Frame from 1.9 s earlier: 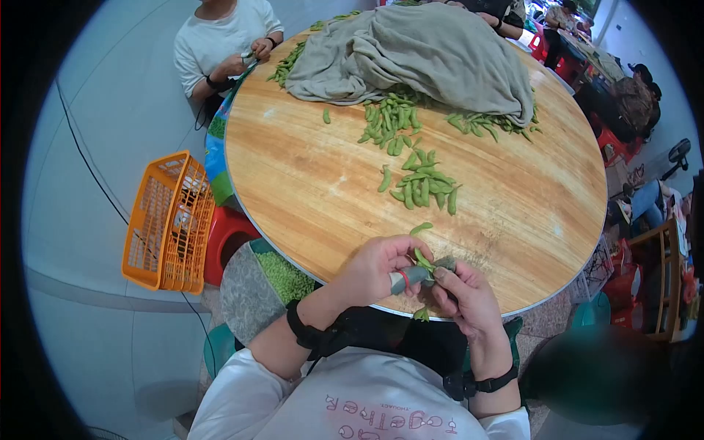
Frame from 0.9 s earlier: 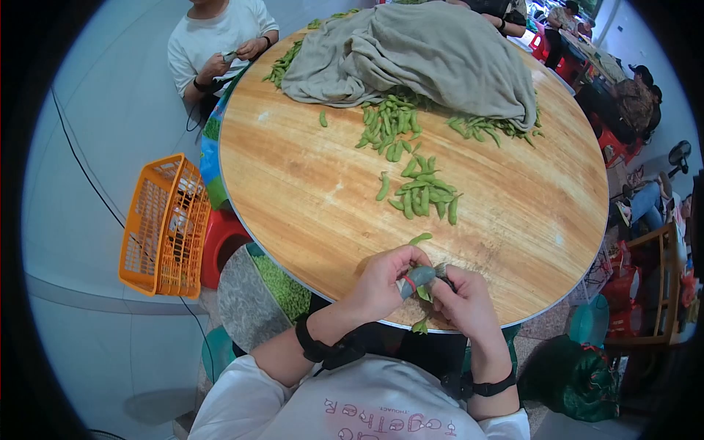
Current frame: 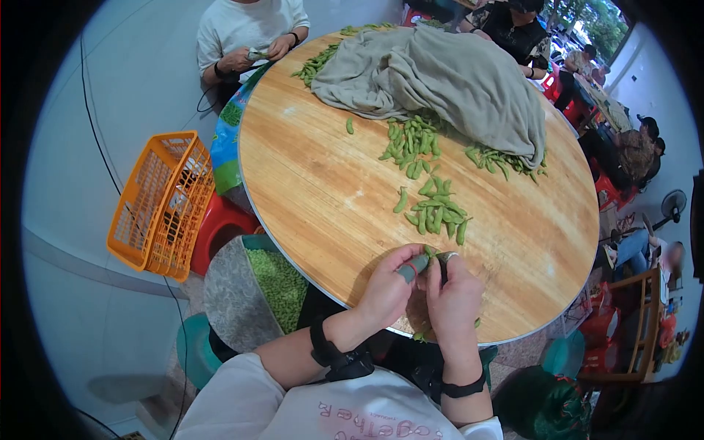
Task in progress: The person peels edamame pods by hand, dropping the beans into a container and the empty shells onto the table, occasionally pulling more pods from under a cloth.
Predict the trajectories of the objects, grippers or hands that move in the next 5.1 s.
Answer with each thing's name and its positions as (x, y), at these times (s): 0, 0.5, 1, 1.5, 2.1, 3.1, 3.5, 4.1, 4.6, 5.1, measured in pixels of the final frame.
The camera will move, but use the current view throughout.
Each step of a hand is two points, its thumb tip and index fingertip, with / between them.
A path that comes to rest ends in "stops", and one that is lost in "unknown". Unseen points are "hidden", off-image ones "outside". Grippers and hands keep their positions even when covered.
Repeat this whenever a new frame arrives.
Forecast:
green edamame pod: (428, 262) (429, 294) (428, 307) (414, 282) hidden hidden hidden hidden hidden hidden
green edamame pod: hidden hidden hidden hidden hidden (440, 291) (440, 297) (437, 284) (434, 273) (441, 300)
left hand: (423, 263)/(431, 247) (426, 277)/(432, 273) (434, 294)/(435, 284) (416, 261)/(422, 249) (404, 252)/(413, 246) (439, 286)/(439, 280) (438, 284)/(433, 276) (450, 289)/(444, 274) (423, 277)/(436, 266) (416, 303)/(429, 296)
right hand: (436, 262)/(440, 266) (436, 290)/(441, 295) (433, 296)/(431, 298) (422, 274)/(422, 279) (446, 266)/(461, 272) (456, 300)/(448, 313) (454, 298)/(439, 299) (452, 293)/(450, 286) (444, 280)/(450, 289) (456, 254)/(463, 259)

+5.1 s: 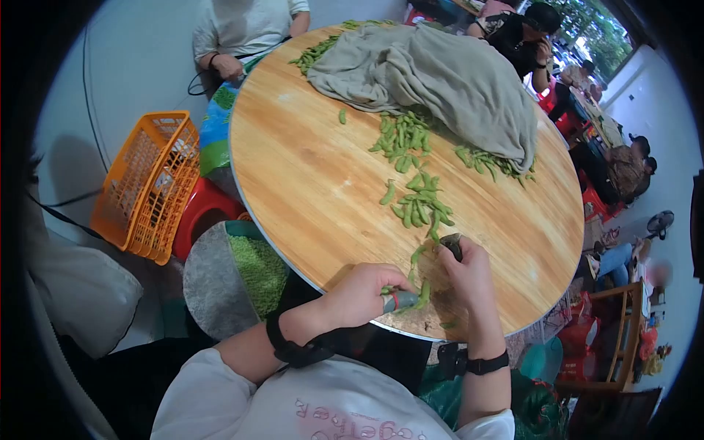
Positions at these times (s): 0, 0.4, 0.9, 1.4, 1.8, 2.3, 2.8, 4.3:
green edamame pod: (435, 233) (427, 294) (416, 261) (415, 273) (423, 281) (427, 293) hidden hidden
green edamame pod: hidden hidden hidden hidden hidden (469, 280) (429, 290) (422, 295)
left hand: (398, 295)/(412, 290) (415, 298)/(434, 277) (420, 278)/(418, 274) (421, 291)/(425, 285) (417, 287)/(427, 279) (394, 299)/(401, 281) (420, 283)/(423, 274) (390, 270)/(403, 249)
right hand: (440, 249)/(447, 255) (431, 289)/(430, 294) (439, 284)/(428, 303) (428, 294)/(417, 300) (434, 292)/(425, 298) (473, 294)/(466, 298) (427, 298)/(427, 295) (452, 237)/(460, 232)

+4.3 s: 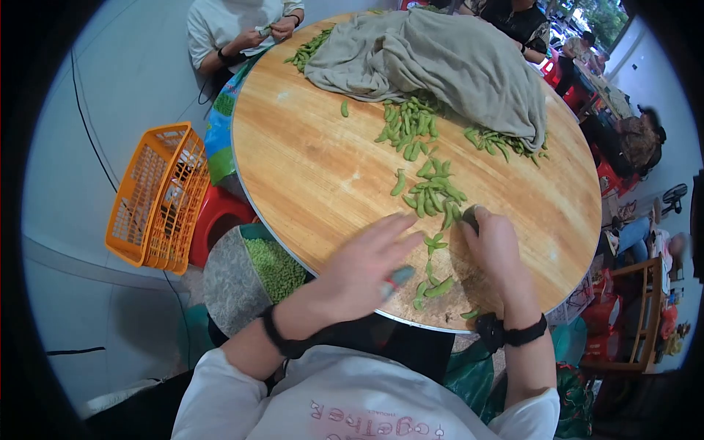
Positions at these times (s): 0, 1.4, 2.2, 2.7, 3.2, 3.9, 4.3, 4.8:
left hand: (404, 264)/(417, 241) (437, 286)/(441, 275) (436, 290)/(440, 286) (438, 295)/(449, 258) (438, 283)/(445, 264) (440, 259)/(439, 255) (434, 265)/(433, 256) (438, 270)/(442, 268)
right hand: (467, 224)/(475, 218) (458, 288)/(446, 301) (448, 288)/(444, 294) (450, 268)/(447, 265) (438, 293)/(444, 282) (456, 274)/(445, 284) (447, 277)/(438, 298) (452, 278)/(444, 285)

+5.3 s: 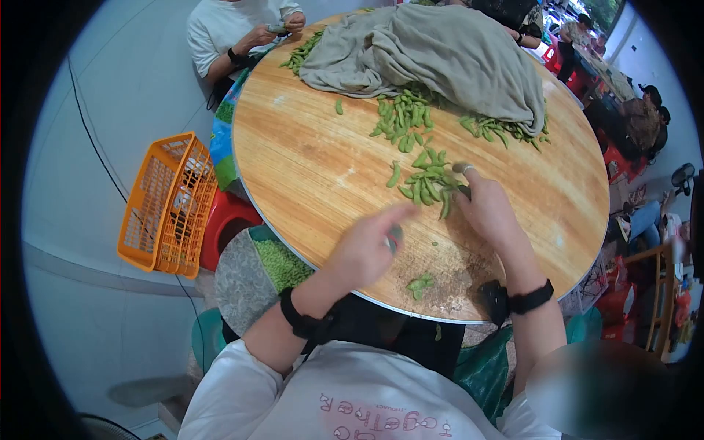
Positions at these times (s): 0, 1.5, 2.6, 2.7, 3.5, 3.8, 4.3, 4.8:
green edamame pod: hidden (475, 260) (452, 267) (439, 270) (437, 267) (441, 259) (454, 269) (446, 273)
left hand: (388, 241)/(411, 215) (429, 274)/(432, 277) (437, 290)/(458, 272) (437, 288)/(451, 267) (438, 277)/(436, 271) (454, 287)/(450, 274) (436, 276)/(452, 256) (434, 268)/(444, 250)
right hand: (458, 189)/(464, 186) (454, 286)/(447, 297) (462, 283)/(458, 291) (480, 270)/(470, 286) (452, 281)/(447, 299) (449, 280)/(443, 291) (467, 275)/(455, 287) (443, 282)/(450, 270)

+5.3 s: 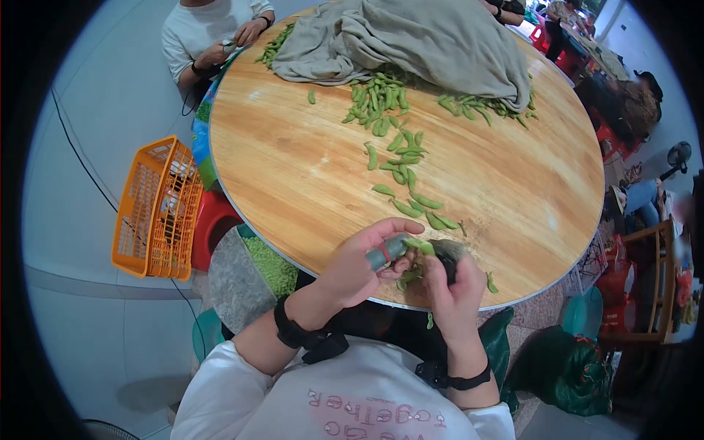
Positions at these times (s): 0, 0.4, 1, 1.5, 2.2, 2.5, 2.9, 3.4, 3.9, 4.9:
green edamame pod: (421, 245) (410, 253) (420, 263) (414, 246) (429, 271) hidden hidden hidden hidden hidden
green edamame pod: (447, 221) (447, 221) (447, 221) (447, 221) (449, 220) (416, 248) (417, 264) (417, 241) (418, 257) (419, 288)
handful of shelled green beans: hidden hidden (389, 251) (389, 243) (382, 239) (378, 237) (382, 247) (391, 246) (336, 237) (242, 221)
left hand: (405, 244)/(415, 238) (404, 247)/(410, 239) (412, 263)/(417, 260) (408, 251)/(413, 238) (401, 245)/(414, 242) (399, 241)/(411, 234) (408, 249)/(410, 244) (418, 254)/(418, 238) (411, 278)/(435, 256) (255, 214)/(254, 201)
right hand: (423, 262)/(433, 254) (433, 264)/(424, 280) (426, 271)/(415, 278) (426, 254)/(421, 263) (454, 233)/(457, 228) (424, 249)/(419, 256) (427, 262)/(420, 277) (425, 253)/(422, 257) (436, 252)/(432, 255) (469, 284)/(473, 285)

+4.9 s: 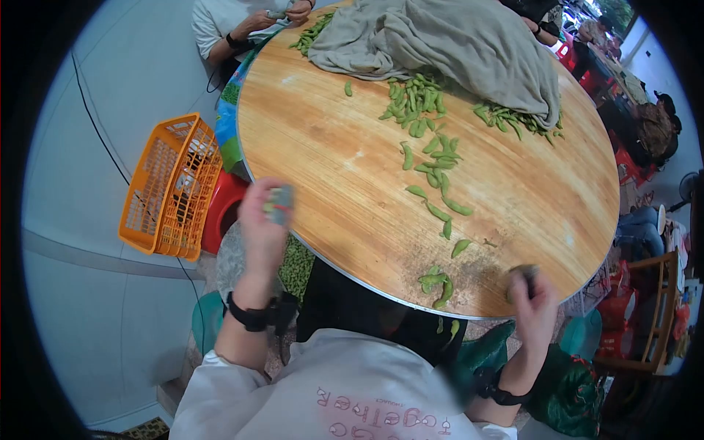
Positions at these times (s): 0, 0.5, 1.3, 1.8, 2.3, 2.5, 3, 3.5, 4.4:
short green edamame pod: (460, 247) (457, 242) (448, 257) (446, 264) (430, 282) hidden hidden hidden hidden
short green edamame pod: (447, 229) (447, 229) (447, 229) (447, 229) (441, 238) (443, 260) (437, 268) (436, 263) (430, 281)
long green edamame pod: (438, 212) (438, 212) (438, 212) (438, 212) (438, 212) (438, 212) (438, 212) (438, 212) (448, 243)
left hand: (285, 201)/(286, 187) (286, 207)/(284, 194) (448, 260)/(445, 249) (442, 265)/(451, 245) (424, 268)/(433, 240) (435, 261)/(444, 246) (429, 250)/(425, 250) (439, 273)/(435, 266) (418, 268)/(428, 246)
right hand: (493, 293)/(496, 294) (467, 253)/(471, 239) (458, 272)/(451, 289) (457, 262)/(450, 275) (448, 242)/(456, 237) (447, 261)/(445, 263) (449, 269)/(437, 286) (443, 270)/(436, 278) (454, 253)/(451, 257)

